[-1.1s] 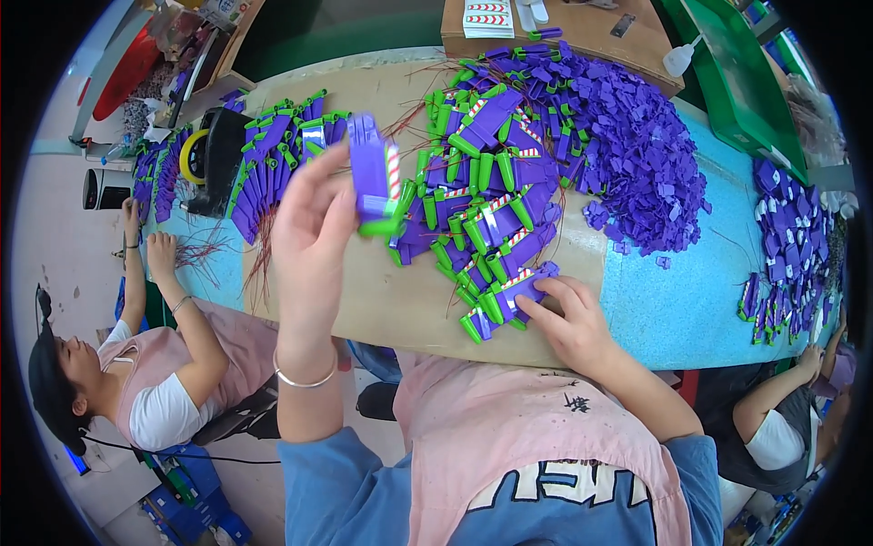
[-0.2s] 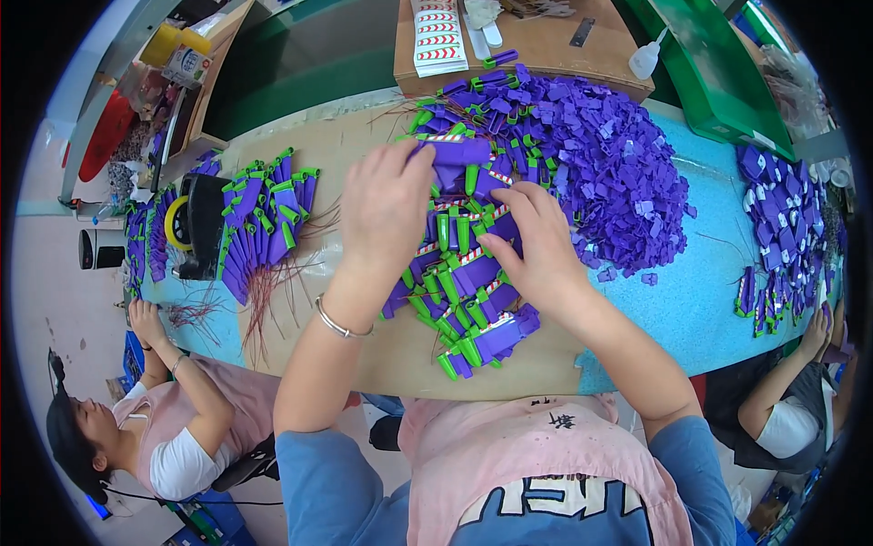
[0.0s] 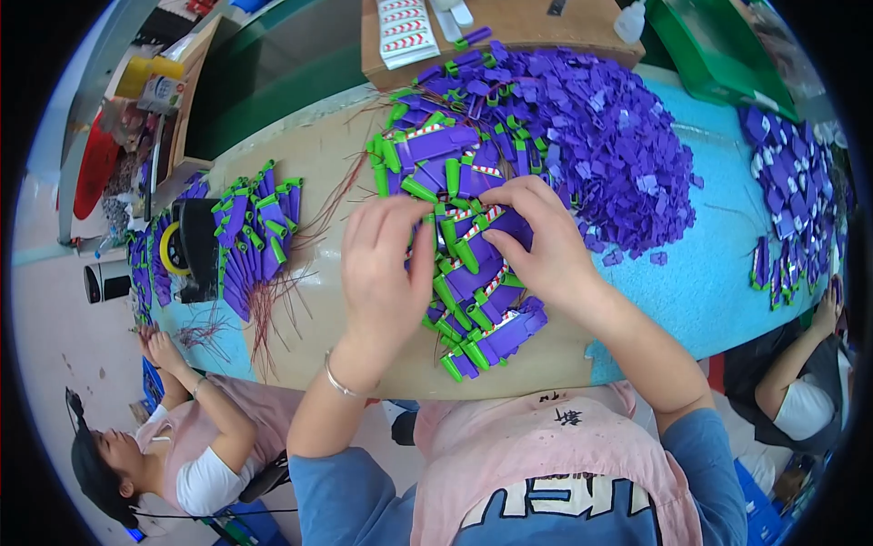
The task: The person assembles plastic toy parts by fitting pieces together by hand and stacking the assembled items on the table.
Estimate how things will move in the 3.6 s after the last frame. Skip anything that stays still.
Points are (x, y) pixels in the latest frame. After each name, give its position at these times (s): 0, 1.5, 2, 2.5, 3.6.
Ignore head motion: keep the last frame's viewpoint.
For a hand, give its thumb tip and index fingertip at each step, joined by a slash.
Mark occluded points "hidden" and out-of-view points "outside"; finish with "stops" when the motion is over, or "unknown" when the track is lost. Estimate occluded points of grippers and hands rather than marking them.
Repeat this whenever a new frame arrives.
purple and green toy wing with striped sticker: (507, 334) (507, 334) (507, 334) (500, 308) (532, 366)
left hand: (428, 231)/(422, 211) (475, 282)/(447, 256) (472, 286)/(448, 256) (501, 346)/(516, 321) (535, 425)/(549, 411)
right hand: (493, 237)/(489, 203) (468, 224)/(480, 204) (560, 141)/(564, 115) (614, 11)/outside (563, 421)/(555, 411)

